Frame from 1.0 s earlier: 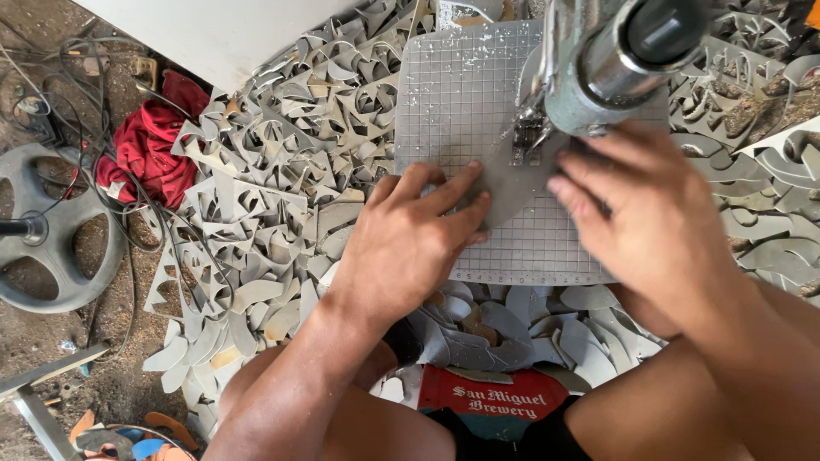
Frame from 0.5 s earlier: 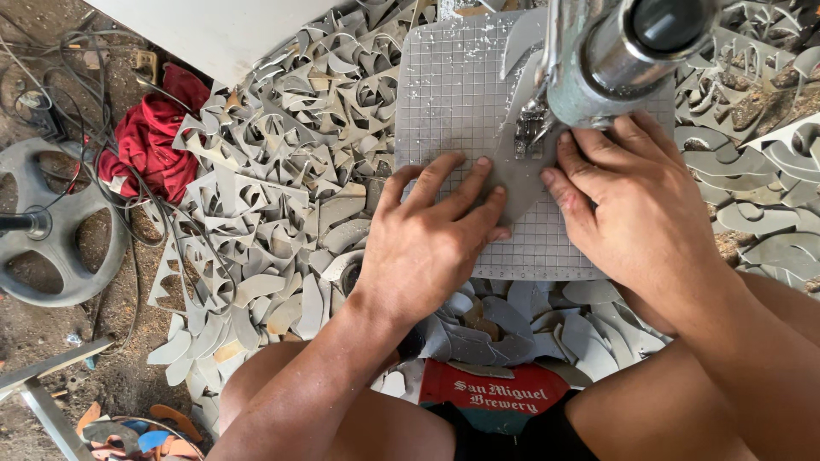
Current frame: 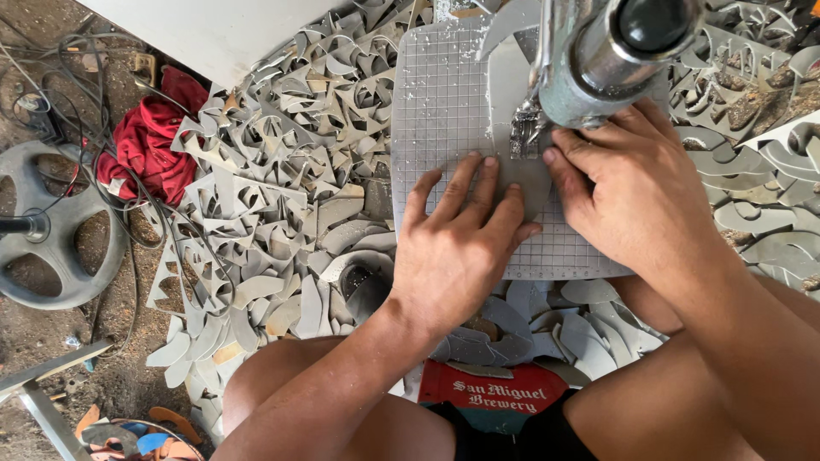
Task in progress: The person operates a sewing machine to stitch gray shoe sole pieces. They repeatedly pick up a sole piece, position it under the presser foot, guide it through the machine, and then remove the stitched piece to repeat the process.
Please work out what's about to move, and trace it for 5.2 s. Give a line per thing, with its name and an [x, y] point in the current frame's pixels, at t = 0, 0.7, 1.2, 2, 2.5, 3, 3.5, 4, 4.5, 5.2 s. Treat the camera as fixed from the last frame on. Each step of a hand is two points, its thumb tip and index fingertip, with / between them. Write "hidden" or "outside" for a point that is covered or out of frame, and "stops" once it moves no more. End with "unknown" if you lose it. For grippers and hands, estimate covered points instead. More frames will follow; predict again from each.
curved gray sole piece: [516, 131] [517, 117] [513, 122] [505, 104] [498, 95] [496, 87] [491, 79] [488, 65] [773, 158] hidden
left hand: [534, 228]/[510, 194] [557, 213]/[518, 190] [493, 215]/[490, 155] [495, 197]/[496, 146] [496, 188]/[494, 137] [496, 180]/[494, 132] [493, 175]/[491, 124] [493, 164]/[492, 114] [349, 113]/[292, 49] [379, 170]/[357, 146]
right hand: [550, 156]/[555, 132] [554, 138]/[556, 125] [523, 222]/[554, 187] [553, 188]/[557, 161] [566, 169]/[560, 140] [564, 157]/[561, 131] [567, 145]/[556, 133] [566, 128]/[588, 134] [692, 125]/[714, 106] [491, 264]/[498, 248]

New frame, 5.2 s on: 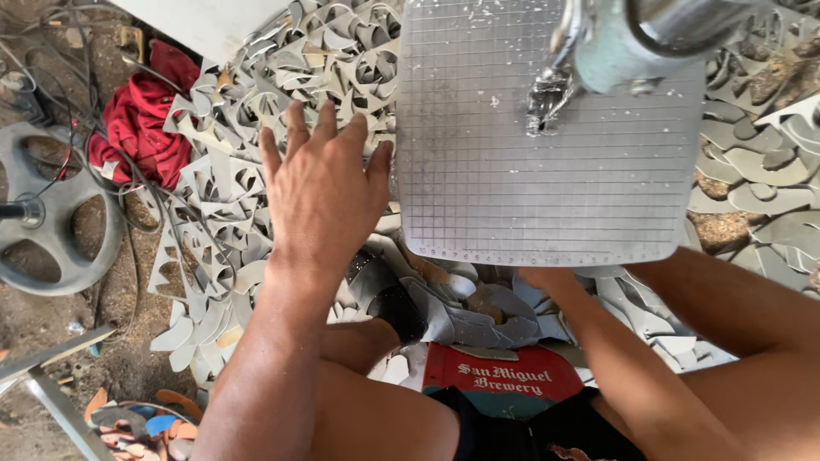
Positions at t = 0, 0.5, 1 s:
curved gray-beige sole piece: hidden [540, 250] [549, 194]
left hand: [381, 148]/[357, 121] [410, 136]/[405, 90] [484, 242]/[495, 179]
right hand: [498, 246]/[505, 229] [593, 298]/[589, 276] [618, 224]/[610, 182]

